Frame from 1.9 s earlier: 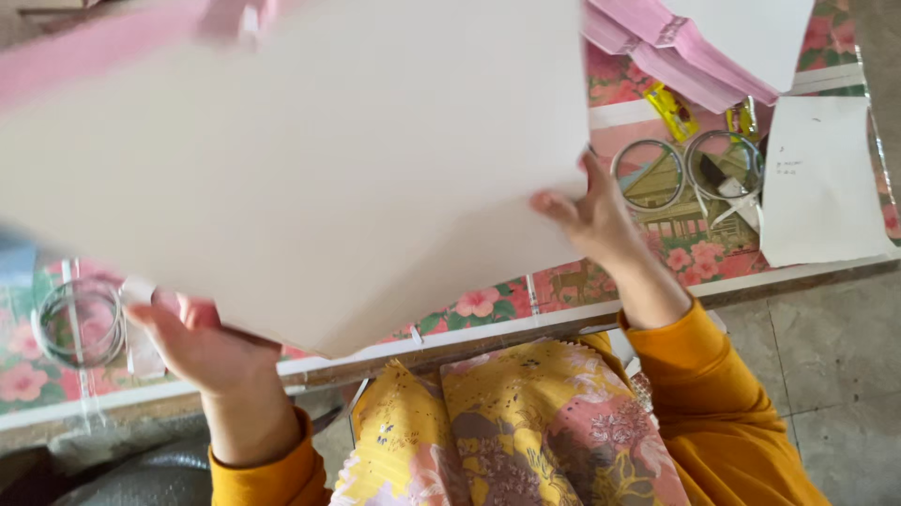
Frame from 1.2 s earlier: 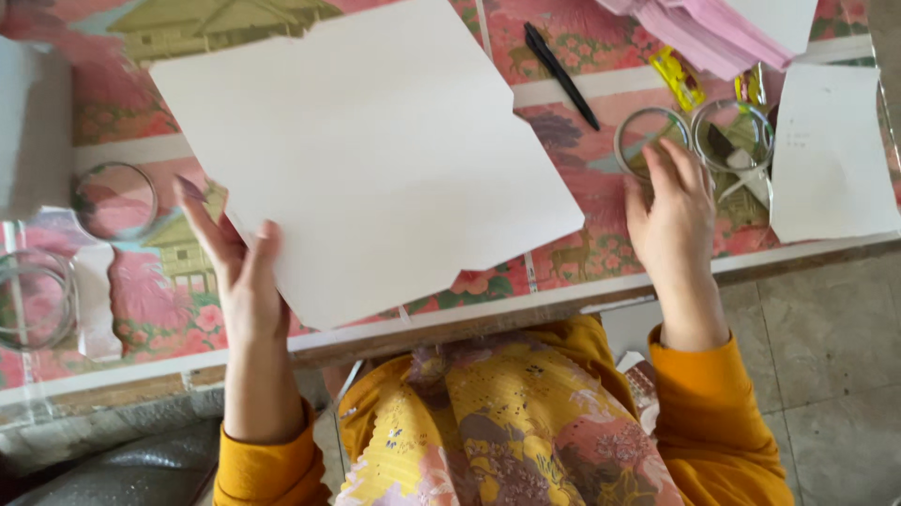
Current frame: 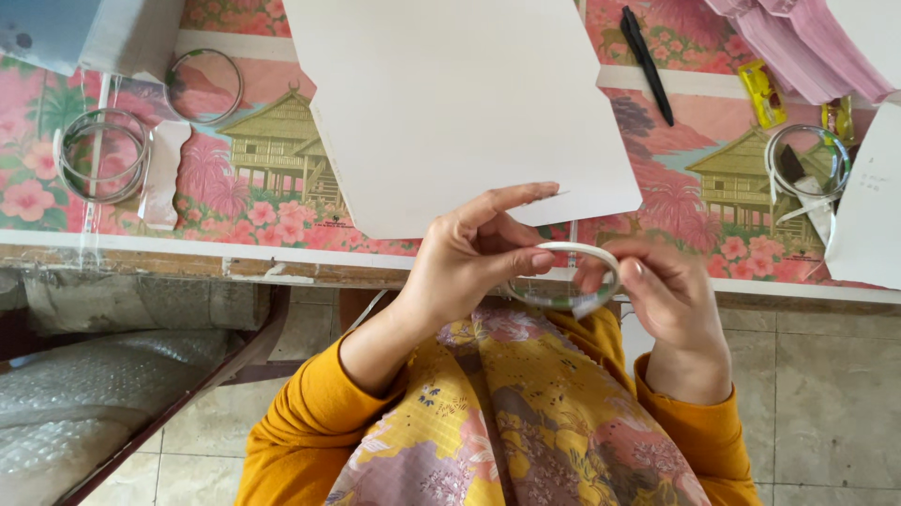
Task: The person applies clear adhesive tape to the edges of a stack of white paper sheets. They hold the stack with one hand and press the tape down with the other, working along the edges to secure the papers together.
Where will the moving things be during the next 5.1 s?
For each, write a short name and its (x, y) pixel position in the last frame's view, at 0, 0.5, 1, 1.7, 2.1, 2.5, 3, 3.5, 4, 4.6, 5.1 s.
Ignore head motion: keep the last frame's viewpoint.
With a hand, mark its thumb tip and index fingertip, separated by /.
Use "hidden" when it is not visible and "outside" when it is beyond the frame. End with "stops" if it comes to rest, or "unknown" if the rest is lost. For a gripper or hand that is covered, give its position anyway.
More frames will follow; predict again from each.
stack of white paper sheets with pink backs: (462, 87) (462, 87) (462, 87) (462, 87) (462, 87) (462, 87) (480, 76) (479, 74) (480, 80) (485, 83) (491, 83)
thin roll of adhesive tape: (560, 275) (582, 298) (698, 218) (620, 227) (566, 229) (612, 232) (627, 201) (613, 213) (569, 211) (640, 206) (612, 227)
left hand: (552, 261)/(552, 190) (498, 304)/(484, 221) (288, 207)/(265, 172) (390, 278)/(387, 262) (414, 285)/(403, 267) (429, 266)/(447, 261) (496, 188)/(536, 157) (455, 188)/(476, 149) (411, 245)/(431, 220) (530, 187)/(575, 166) (504, 208)/(500, 182)
right hand: (628, 268)/(597, 255) (526, 310)/(519, 296) (669, 169)/(691, 143) (539, 222)/(544, 200) (499, 220)/(494, 203) (546, 195)/(555, 183) (567, 187)/(568, 155) (540, 206)/(537, 199) (499, 192)/(498, 185) (571, 172)/(570, 168) (553, 194)/(549, 188)

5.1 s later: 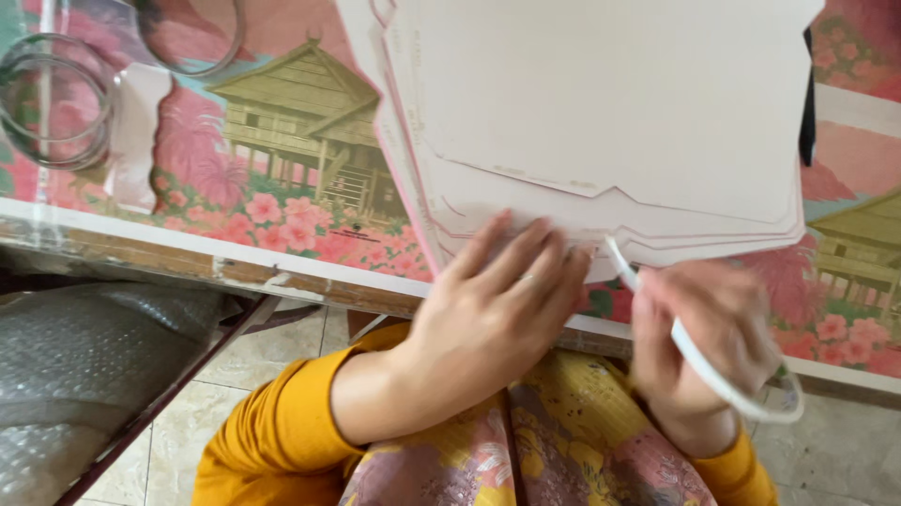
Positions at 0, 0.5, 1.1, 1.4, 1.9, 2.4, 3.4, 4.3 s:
stack of white paper sheets with pink backs: (591, 91) (592, 77) (595, 86) (591, 97) (591, 97) (597, 97) (593, 111) (592, 95)
thin roll of adhesive tape: (738, 365) (712, 265) (713, 277) (616, 284) (683, 298) (765, 298) (716, 298) (716, 327)
left hand: (584, 290)/(585, 256) (504, 298)/(533, 267) (427, 288)/(478, 235) (406, 296)/(436, 261) (458, 266)/(480, 217) (590, 248)/(610, 190) (447, 267)/(475, 227) (525, 229)/(561, 181)
right hand: (657, 289)/(653, 278) (594, 227)/(599, 204) (601, 224)/(595, 210) (520, 230)/(502, 212) (603, 218)/(603, 220) (681, 231)/(677, 202) (628, 226)/(642, 216) (618, 264)/(607, 247)

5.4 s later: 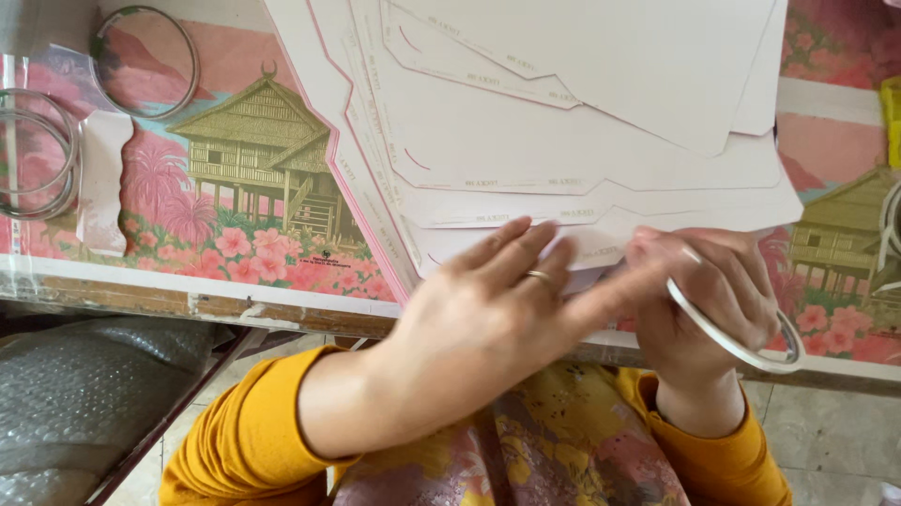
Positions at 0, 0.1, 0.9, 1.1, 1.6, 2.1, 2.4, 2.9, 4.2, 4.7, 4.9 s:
stack of white paper sheets with pink backs: (549, 112) (553, 120) (540, 121) (540, 121) (549, 112) (538, 120) (538, 128) (540, 135) (536, 127) (540, 125) (544, 126)
thin roll of adhesive tape: (735, 320) (725, 296) (614, 315) (694, 310) (728, 294) (700, 333) (618, 331) (683, 326) (640, 348) (705, 338) (683, 321)
left hand: (557, 266)/(644, 230) (519, 225)/(581, 194) (414, 334)/(465, 287) (423, 308)/(454, 271) (556, 247)/(606, 200) (473, 276)/(515, 226) (448, 389)/(455, 381) (534, 334)/(578, 286) (442, 363)/(458, 347) (614, 331)/(680, 320) (547, 258)/(570, 218)
right hand: (633, 253)/(639, 237) (642, 256)/(631, 205) (522, 263)/(512, 241) (607, 244)/(620, 236) (660, 264)/(651, 203) (597, 291)/(585, 280) (523, 299)/(507, 286) (597, 259)/(602, 265) (547, 299)/(545, 286) (620, 279)/(627, 271) (631, 303)/(616, 239)

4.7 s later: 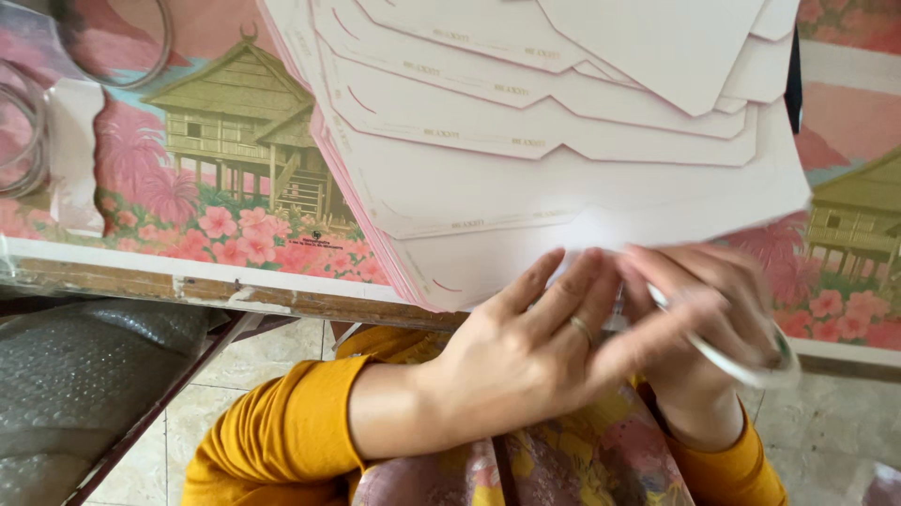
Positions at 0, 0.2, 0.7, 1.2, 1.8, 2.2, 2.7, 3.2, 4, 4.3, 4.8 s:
stack of white paper sheets with pink backs: (549, 96) (553, 97) (535, 98) (535, 98) (553, 97) (539, 81) (540, 100) (554, 104) (534, 108) (534, 108) (560, 116)
thin roll of adhesive tape: (722, 332) (699, 313) (692, 312) (709, 325) (720, 304) (720, 374) (641, 342) (714, 315) (678, 328) (634, 330) (704, 315)
left hand: (624, 323)/(698, 314) (553, 244)/(580, 200) (414, 327)/(462, 279) (415, 342)/(443, 314) (539, 250)/(613, 219) (532, 277)/(549, 235) (435, 350)/(462, 331) (607, 310)/(663, 274) (454, 327)/(462, 304) (479, 361)/(469, 348) (574, 311)/(626, 263)
right hand: (631, 267)/(639, 258) (643, 294)/(628, 224) (584, 287)/(573, 268) (624, 252)/(626, 245) (659, 271)/(656, 217) (618, 308)/(609, 304) (543, 285)/(535, 260) (615, 249)/(620, 244) (581, 292)/(566, 268) (531, 289)/(519, 270) (616, 256)/(617, 253)

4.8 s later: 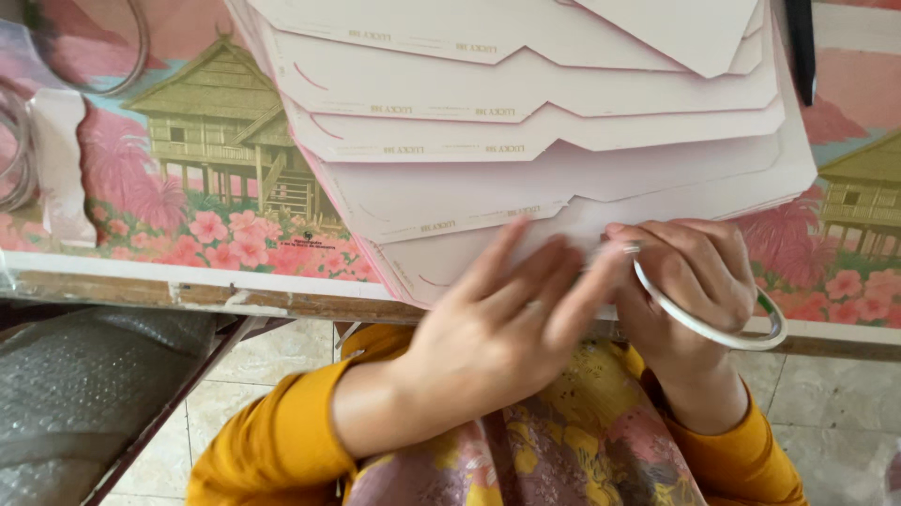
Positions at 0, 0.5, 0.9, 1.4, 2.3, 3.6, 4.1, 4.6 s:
stack of white paper sheets with pink backs: (542, 91) (526, 70) (502, 78) (530, 95) (537, 82) (544, 56) (518, 69) (511, 74)
thin roll of adhesive tape: (708, 298) (715, 306) (701, 317) (804, 479) (753, 347) (766, 334) (703, 380) (608, 318)
left hand: (569, 299)/(622, 247) (563, 281)/(549, 223) (558, 303)/(536, 228) (456, 254)/(495, 219) (583, 241)/(608, 225) (597, 303)/(691, 302) (528, 272)/(535, 216) (389, 335)/(413, 308)
right hand: (614, 239)/(616, 236) (638, 246)/(638, 212) (605, 243)/(607, 239) outside (665, 319)/(672, 284) (651, 243)/(664, 241) (596, 308)/(585, 297) (511, 264)/(499, 247)

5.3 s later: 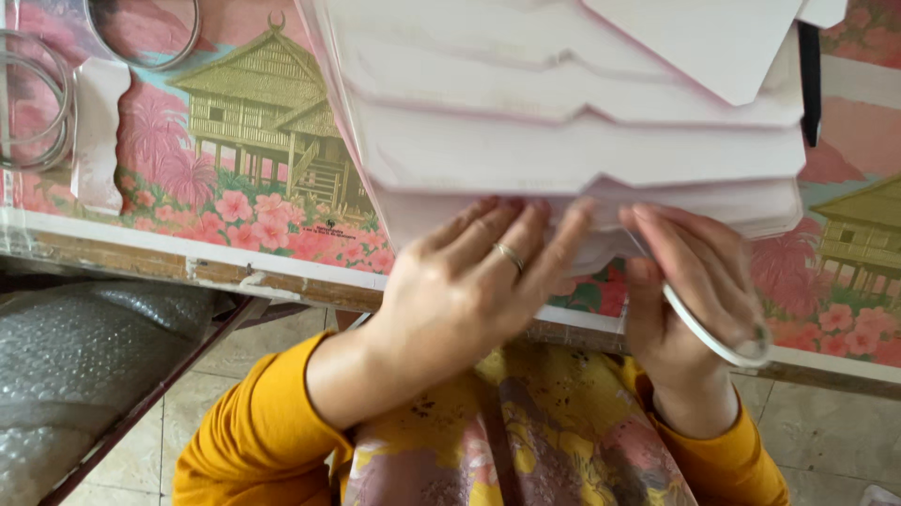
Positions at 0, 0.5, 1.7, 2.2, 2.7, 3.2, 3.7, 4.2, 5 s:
stack of white paper sheets with pink backs: (570, 91) (536, 88) (557, 85) (526, 84) (526, 84) (571, 87) (561, 84) (551, 99) (551, 99)
thin roll of adhesive tape: (715, 316) (687, 357) (700, 287) (678, 302) (707, 313) (767, 339) (686, 372) (642, 317) (710, 323)
left hand: (557, 248)/(587, 208) (472, 286)/(521, 236) (516, 213)/(568, 177) (424, 297)/(484, 232) (413, 325)/(460, 299) (628, 275)/(728, 294) (567, 284)/(577, 206) (451, 331)/(482, 311) (442, 315)/(460, 292)
right hand: (636, 251)/(644, 214) (589, 293)/(577, 274) (652, 266)/(653, 196) (578, 261)/(563, 246) (633, 240)/(642, 227) (722, 253)/(689, 256) (601, 304)/(599, 292) (551, 258)/(543, 240) (635, 245)/(644, 230)

